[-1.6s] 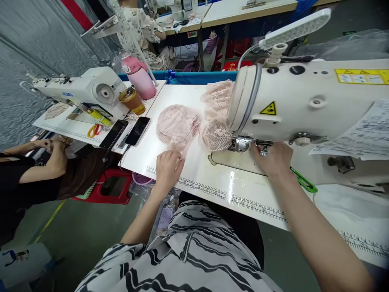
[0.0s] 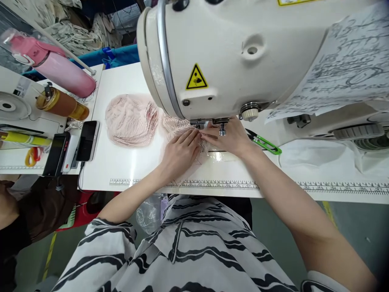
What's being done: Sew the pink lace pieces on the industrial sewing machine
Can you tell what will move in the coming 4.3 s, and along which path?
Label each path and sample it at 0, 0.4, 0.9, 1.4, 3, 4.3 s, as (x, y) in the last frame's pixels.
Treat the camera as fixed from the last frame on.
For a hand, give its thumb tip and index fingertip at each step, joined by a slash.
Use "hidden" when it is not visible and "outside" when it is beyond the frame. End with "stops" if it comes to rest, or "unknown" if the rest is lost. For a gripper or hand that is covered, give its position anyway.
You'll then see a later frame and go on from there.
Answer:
pink lace piece: (185, 158) (187, 155) (187, 150) (189, 147) (187, 142) (183, 135)
left hand: (199, 146)/(203, 135) (196, 140)/(200, 130) (194, 139)/(199, 130) (194, 138)/(198, 129) (182, 139)/(189, 144) (184, 143)/(199, 136)

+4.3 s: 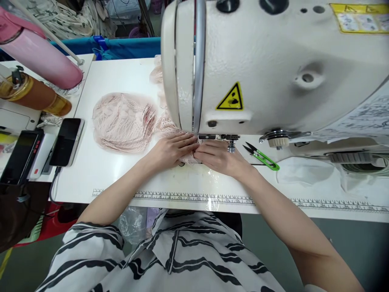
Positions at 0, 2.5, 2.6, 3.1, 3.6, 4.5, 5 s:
pink lace piece: (182, 144) (173, 135) (172, 134) (170, 130) stops
left hand: (183, 152)/(200, 146) (187, 149)/(198, 144) (186, 150)/(198, 144) (183, 147)/(194, 142) (185, 148)/(193, 140) (192, 148)/(194, 138) (194, 147)/(195, 138)
right hand: (197, 157)/(194, 160) (205, 143)/(200, 145) (204, 144)/(201, 144) unknown

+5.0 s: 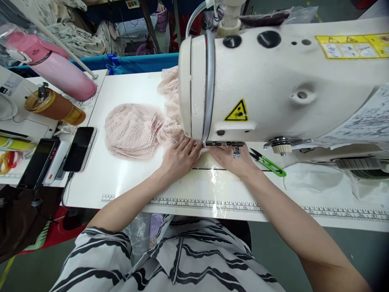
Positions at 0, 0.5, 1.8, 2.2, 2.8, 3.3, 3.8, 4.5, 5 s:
pink lace piece: (177, 136) (178, 137) (187, 148) (187, 146) (188, 149) (187, 149) (187, 147) (184, 141) (181, 138)
left hand: (200, 153)/(200, 144) (197, 153)/(202, 151) (197, 162)/(188, 169) (200, 167)/(204, 151) (195, 167)/(204, 151) (195, 165)/(204, 149) (196, 162)/(203, 146) (197, 161)/(204, 146) (198, 160)/(204, 152)
right hand: (210, 154)/(205, 146) (212, 147)/(208, 149) (201, 169)/(201, 172) (203, 170)/(198, 173) (200, 171)/(197, 172) (202, 168)/(199, 170) (202, 164)/(202, 165) (208, 156)/(205, 155) (206, 157)/(208, 158)

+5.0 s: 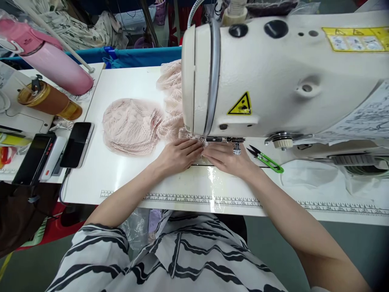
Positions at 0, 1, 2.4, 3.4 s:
pink lace piece: (181, 134) (180, 130) (177, 129) (175, 128)
left hand: (198, 156)/(204, 148) (193, 148)/(196, 145) (196, 150)/(202, 144) (196, 150)/(202, 143)
right hand: (206, 153)/(207, 154) (204, 151)/(201, 153) (209, 147)/(207, 142) (205, 151)/(203, 144)

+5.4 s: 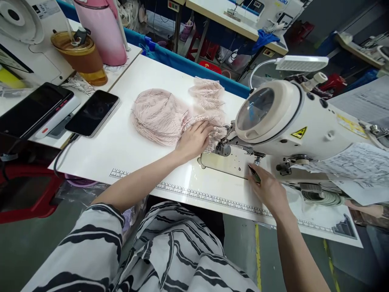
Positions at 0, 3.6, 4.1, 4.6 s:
left hand: (206, 137)/(212, 127) (216, 116)/(223, 109) (213, 116)/(218, 101) (213, 106)/(215, 95)

